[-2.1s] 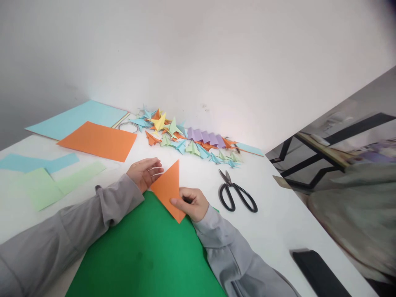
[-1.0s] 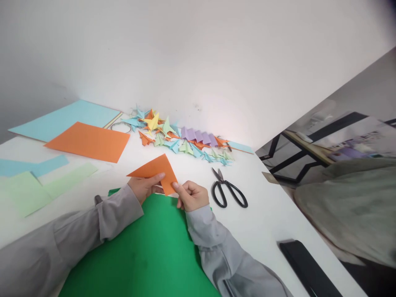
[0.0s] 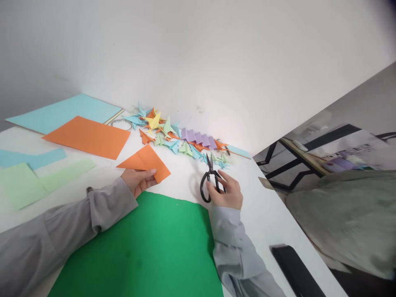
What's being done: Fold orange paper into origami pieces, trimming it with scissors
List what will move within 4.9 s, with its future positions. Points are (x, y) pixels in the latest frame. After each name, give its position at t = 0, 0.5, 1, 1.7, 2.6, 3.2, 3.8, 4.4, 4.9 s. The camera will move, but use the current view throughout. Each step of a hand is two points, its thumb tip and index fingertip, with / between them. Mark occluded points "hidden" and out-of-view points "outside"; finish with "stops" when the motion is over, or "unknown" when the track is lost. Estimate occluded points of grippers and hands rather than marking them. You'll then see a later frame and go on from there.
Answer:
folded orange paper: (143, 160) (145, 159) (150, 162) (148, 161) (146, 165) stops
black-handled scissors: (212, 178) (195, 198) (187, 208) stops
left hand: (157, 169)/(157, 157) (158, 170)/(157, 167) (157, 169)/(157, 164) (161, 171)/(160, 167) (165, 173)/(166, 174) (170, 180)/(171, 180) stops
right hand: (209, 181)/(218, 171) (198, 183)/(183, 187) (204, 186)/(161, 189) (203, 185)/(166, 184) (205, 199)/(163, 196) (189, 190)/(161, 210) (199, 189)/(163, 190) stops

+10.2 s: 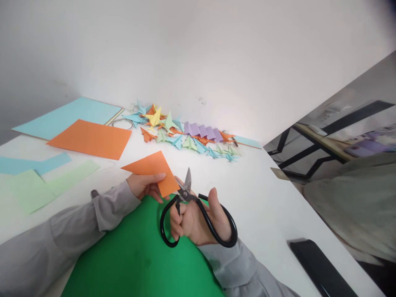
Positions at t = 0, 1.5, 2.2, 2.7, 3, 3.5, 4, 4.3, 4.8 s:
folded orange paper: (150, 165) (156, 170) (151, 196) (150, 195) (151, 195) (149, 198) (147, 200) (150, 205) (155, 198)
black-handled scissors: (193, 209) (195, 209) (199, 218) (200, 216) (199, 215) (201, 218) (201, 222) (200, 224) (201, 219)
left hand: (168, 175)/(174, 179) (167, 178)/(174, 180) (163, 195)/(168, 199) (164, 192)/(169, 197) (164, 191)/(168, 195) (164, 195)/(168, 199) (160, 199)/(163, 204) (165, 204)/(170, 210) (168, 197)/(173, 209)
right hand: (209, 185)/(170, 179) (207, 181)/(168, 195) (202, 189)/(165, 200) (205, 185)/(167, 194) (207, 183)/(167, 192) (206, 186)/(168, 197) (203, 188)/(167, 204) (201, 188)/(164, 206) (206, 184)/(167, 199)

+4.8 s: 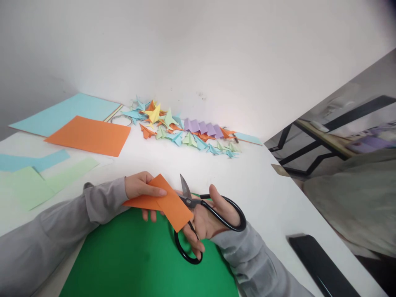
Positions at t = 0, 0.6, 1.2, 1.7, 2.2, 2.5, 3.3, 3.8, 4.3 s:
folded orange paper: (154, 195) (154, 192) (155, 195) (157, 196) (157, 194) (157, 192) (158, 198) (159, 197) (161, 201)
right hand: (206, 180)/(167, 195) (210, 177)/(168, 188) (208, 180)/(167, 194) (206, 182)/(167, 202) (209, 180)/(167, 193) (212, 178)/(170, 186) (208, 179)/(167, 191) (211, 178)/(169, 192) (208, 178)/(169, 188)

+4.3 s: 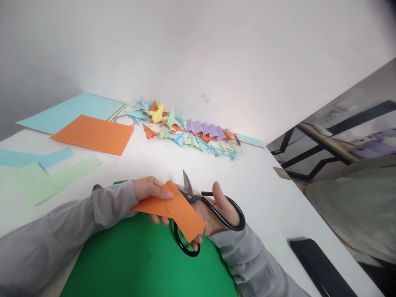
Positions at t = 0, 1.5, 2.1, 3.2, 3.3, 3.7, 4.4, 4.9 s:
folded orange paper: (163, 200) (162, 189) (167, 176) (181, 174) (180, 175) (180, 175) (177, 165) (178, 166)
black-handled scissors: (201, 210) (218, 180) (223, 180) (227, 181) stops
orange paper strip: hidden (187, 199) (178, 184) (97, 167) (95, 167) (84, 168) stops
left hand: (175, 196)/(177, 209) (174, 185)/(177, 196) (172, 179)/(174, 180) (106, 156)/(117, 153) unknown
right hand: (210, 178)/(171, 188) (205, 181)/(213, 163) (219, 181)/(224, 174) (202, 175)/(199, 182) (201, 175)/(199, 182) (198, 176)/(195, 180) (177, 172)/(181, 155) (177, 173)/(183, 158)

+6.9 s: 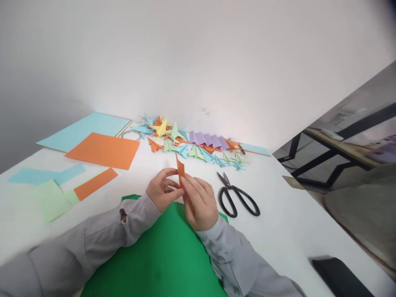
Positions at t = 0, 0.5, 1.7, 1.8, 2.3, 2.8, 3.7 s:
left hand: (186, 190)/(178, 171) (185, 187)/(178, 175) (185, 190)/(180, 179) (185, 190)/(180, 180) (185, 190)/(180, 179) (186, 185)/(179, 179) (183, 184)/(177, 177)
right hand: (187, 193)/(181, 177) (188, 194)/(180, 181) (185, 188)/(191, 171) (185, 188)/(191, 171) (187, 189)/(182, 176) (184, 190)/(178, 180) (189, 187)/(183, 178)

